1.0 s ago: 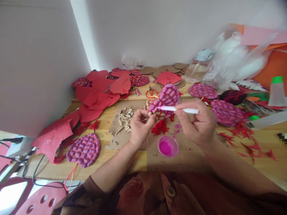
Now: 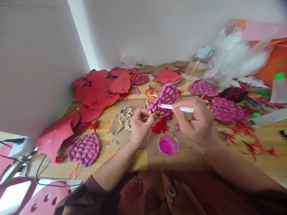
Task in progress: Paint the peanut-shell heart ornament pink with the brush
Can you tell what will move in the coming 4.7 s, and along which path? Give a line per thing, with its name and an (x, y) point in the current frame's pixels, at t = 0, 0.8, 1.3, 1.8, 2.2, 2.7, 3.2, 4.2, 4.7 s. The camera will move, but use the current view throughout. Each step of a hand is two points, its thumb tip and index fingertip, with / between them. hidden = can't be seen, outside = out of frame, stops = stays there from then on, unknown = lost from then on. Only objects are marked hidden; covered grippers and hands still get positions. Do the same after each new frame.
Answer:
white paint brush: (176, 107) (169, 113) (170, 112) (167, 114) (166, 114) (165, 114) (166, 115) (168, 111) (167, 111)
right hand: (173, 111)/(174, 108) (167, 114)/(168, 113) (168, 113)/(169, 112) (166, 115)/(167, 113) (165, 116)/(165, 114) (165, 115)/(166, 114) (165, 115)/(166, 115) (167, 113)/(167, 110) (167, 113)/(168, 111)

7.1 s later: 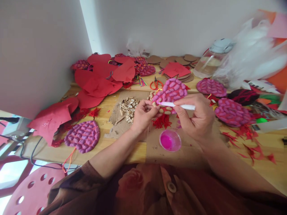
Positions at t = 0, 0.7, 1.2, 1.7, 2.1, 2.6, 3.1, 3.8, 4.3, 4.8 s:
pink peanut-shell heart ornament: (171, 96) (172, 95) (173, 95) (168, 95) (168, 96) (168, 96) (169, 96) (177, 98) stops
white paint brush: (176, 105) (178, 104) (184, 100) (192, 122) (172, 138) (171, 137) (170, 138) (179, 120) (186, 105) (187, 104)
left hand: (161, 106)/(152, 105) (162, 107)/(153, 105) (162, 107)/(153, 105) (160, 104)/(151, 104) (160, 104)/(152, 104) (159, 105)/(151, 104) (160, 105)/(152, 105) (165, 109)/(155, 108) stops
right hand: (176, 107)/(176, 105) (180, 105)/(178, 103) (183, 103)/(183, 100) (187, 123)/(185, 120) (171, 140)/(169, 139) stops

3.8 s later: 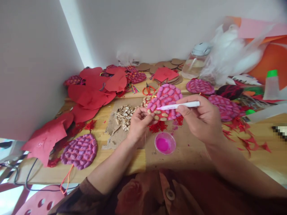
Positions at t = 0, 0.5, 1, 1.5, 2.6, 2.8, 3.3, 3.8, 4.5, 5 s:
white paint brush: (171, 123) (175, 107) (176, 106) (172, 110) (174, 108) (172, 111) (171, 112) (172, 112) (174, 109) (171, 112)

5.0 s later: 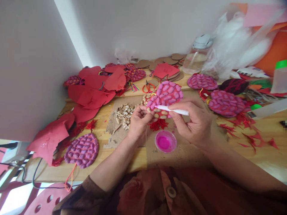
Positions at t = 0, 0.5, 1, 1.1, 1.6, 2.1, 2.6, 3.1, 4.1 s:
white paint brush: (171, 110) (171, 109) (184, 120) (181, 132) (166, 141) (168, 139) (187, 109) (173, 110) (176, 108)
right hand: (172, 112)/(169, 109) (172, 111)/(170, 107) (183, 123)/(181, 119) (179, 134)/(177, 131) (168, 141)/(166, 143) (169, 140)/(169, 142) (190, 112)/(186, 106) (174, 115)/(173, 109) (176, 111)/(174, 107)

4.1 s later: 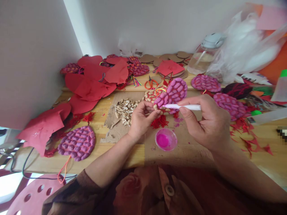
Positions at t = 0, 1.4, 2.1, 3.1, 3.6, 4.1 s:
pink peanut-shell heart ornament: (172, 96) (169, 95) (167, 94) stops
white paint brush: (182, 107) (173, 109) (170, 112) (171, 113) (168, 113) (173, 110)
left hand: (162, 112)/(153, 108) (159, 108)/(152, 108) (157, 106)/(150, 107) (155, 105)/(149, 105) stops
right hand: (181, 110)/(180, 106) (175, 112)/(173, 110) (173, 115)/(170, 113) (172, 115)/(169, 113) (169, 116)/(166, 114) (173, 113)/(171, 110)

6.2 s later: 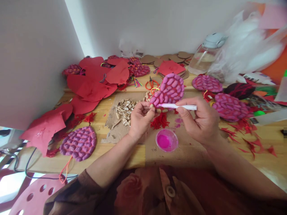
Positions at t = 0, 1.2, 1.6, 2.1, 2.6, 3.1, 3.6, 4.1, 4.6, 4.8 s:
right hand: (180, 110)/(179, 105) (181, 109)/(180, 104) (181, 110)/(181, 106) (181, 110)/(180, 106) (178, 112)/(176, 109) (176, 113)/(174, 112) (178, 113)/(176, 111) (180, 111)/(179, 109) (181, 110)/(179, 107) (182, 110)/(180, 106)

